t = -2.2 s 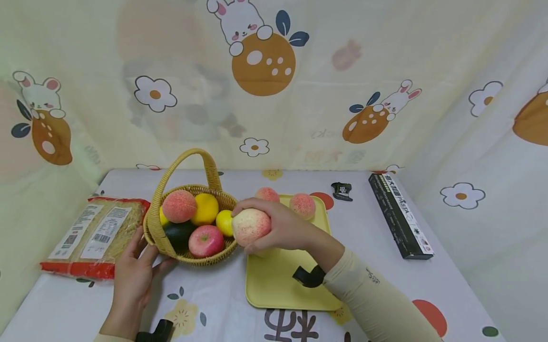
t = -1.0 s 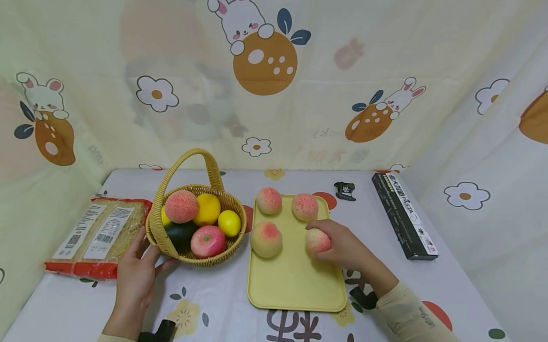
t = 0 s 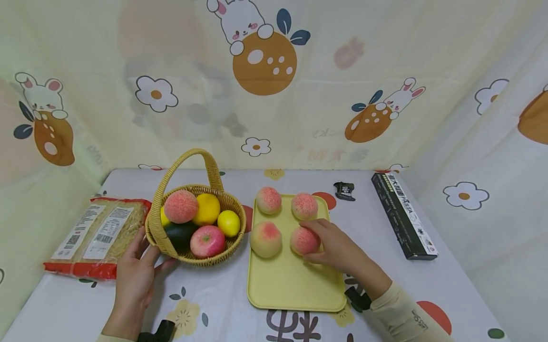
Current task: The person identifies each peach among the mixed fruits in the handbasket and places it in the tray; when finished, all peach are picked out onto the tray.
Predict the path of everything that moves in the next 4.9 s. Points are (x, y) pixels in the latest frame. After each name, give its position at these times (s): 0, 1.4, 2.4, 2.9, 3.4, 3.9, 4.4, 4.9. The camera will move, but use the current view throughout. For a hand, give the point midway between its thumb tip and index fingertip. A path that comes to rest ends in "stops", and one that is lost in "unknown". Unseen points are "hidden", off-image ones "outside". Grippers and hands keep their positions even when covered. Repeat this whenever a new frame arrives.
right hand: (310, 239) (278, 212) (199, 205) (182, 209) (181, 212) (182, 212) (182, 212) (188, 208)

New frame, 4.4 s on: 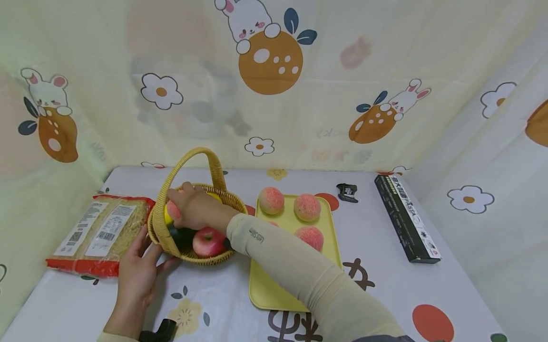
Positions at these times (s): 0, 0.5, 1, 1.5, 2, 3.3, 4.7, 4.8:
speckled pink peach: (178, 208) (185, 205) (208, 206) (240, 212) (268, 218) (285, 277) (282, 283) (282, 283)
right hand: (185, 211) (191, 207) (214, 208) (242, 213) (268, 217) (286, 276) (275, 279) (277, 278)

